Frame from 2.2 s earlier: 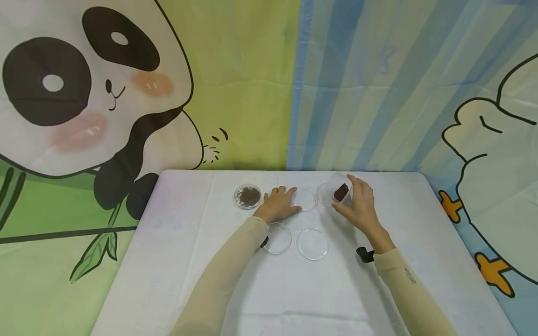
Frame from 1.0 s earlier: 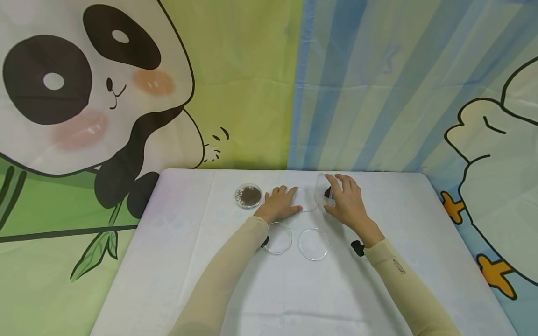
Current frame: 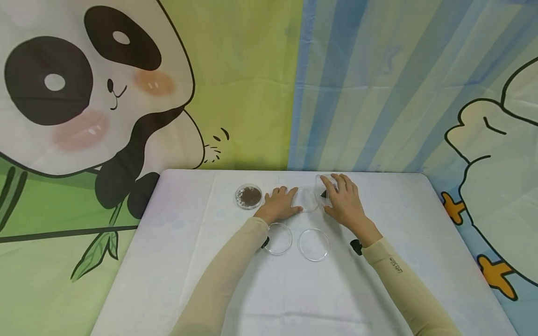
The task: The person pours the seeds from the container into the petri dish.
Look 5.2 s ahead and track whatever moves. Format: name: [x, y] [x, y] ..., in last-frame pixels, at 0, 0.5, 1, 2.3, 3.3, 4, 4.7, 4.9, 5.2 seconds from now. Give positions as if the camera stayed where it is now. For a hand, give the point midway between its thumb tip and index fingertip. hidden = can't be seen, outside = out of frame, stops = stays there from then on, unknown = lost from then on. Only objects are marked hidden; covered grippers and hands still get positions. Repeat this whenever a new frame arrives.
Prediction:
right hand: [322, 194] [321, 193] [321, 193] [320, 192] [319, 192] [318, 193] [324, 191] [328, 190] [334, 189]

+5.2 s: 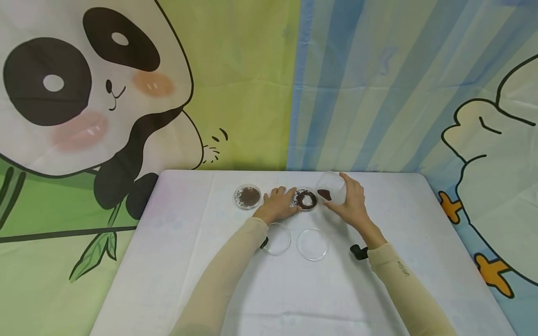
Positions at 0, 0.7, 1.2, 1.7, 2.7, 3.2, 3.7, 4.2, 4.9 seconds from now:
clear plastic seed container: [331, 189] [347, 190] [359, 192] [370, 194] [388, 200] stops
right hand: [332, 189] [351, 189] [364, 191] [376, 192] [393, 196] [393, 197] [396, 190] [366, 186] [337, 192]

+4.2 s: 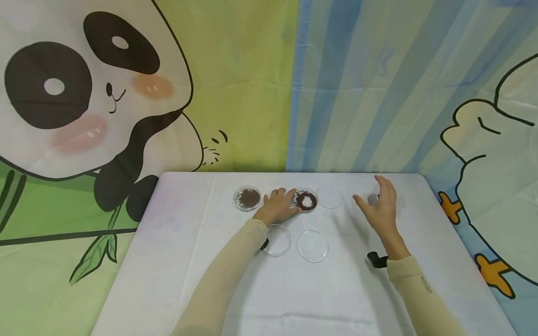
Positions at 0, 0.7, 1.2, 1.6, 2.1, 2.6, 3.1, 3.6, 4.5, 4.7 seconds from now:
clear petri dish lid: [330, 197] [330, 197] [330, 197] [330, 196] [332, 199] [333, 199] [330, 197] [325, 196] [314, 194] [312, 194]
right hand: [365, 187] [337, 193] [332, 196] [331, 196] [332, 198] [332, 197] [327, 195] [322, 194] [310, 192] [308, 192]

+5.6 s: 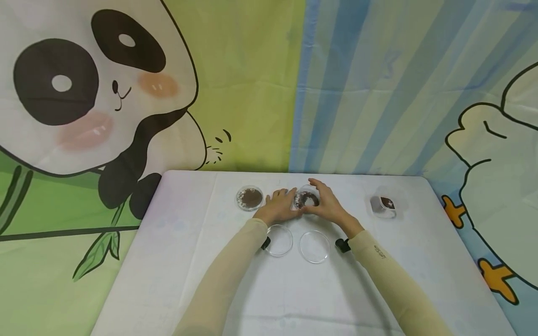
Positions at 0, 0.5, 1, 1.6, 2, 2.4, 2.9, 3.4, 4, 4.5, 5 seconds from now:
left hand: [298, 200] [292, 205] [291, 205] [291, 205] [290, 207] [285, 217] [277, 233] [270, 242] stops
right hand: [303, 193] [298, 196] [296, 197] [299, 197] [310, 198] [324, 207] [331, 220] [345, 216] [381, 207] [396, 202] [396, 205]

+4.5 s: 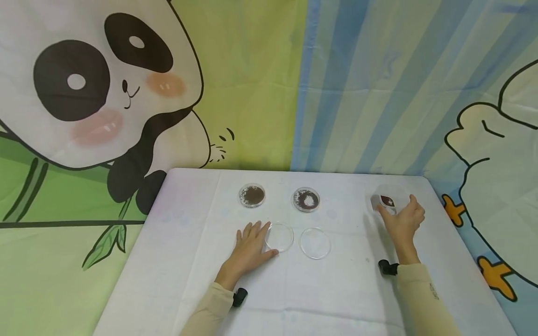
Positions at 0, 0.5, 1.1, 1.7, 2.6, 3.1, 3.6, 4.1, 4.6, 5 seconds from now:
clear plastic seed container: [390, 201] [389, 201] [389, 201] [382, 201] [348, 206] [333, 213] [317, 219] [308, 222] [303, 223] [300, 223]
right hand: [396, 200] [395, 203] [393, 202] [386, 200] [349, 208] [333, 215] [318, 222] [306, 225] [300, 225] [298, 226]

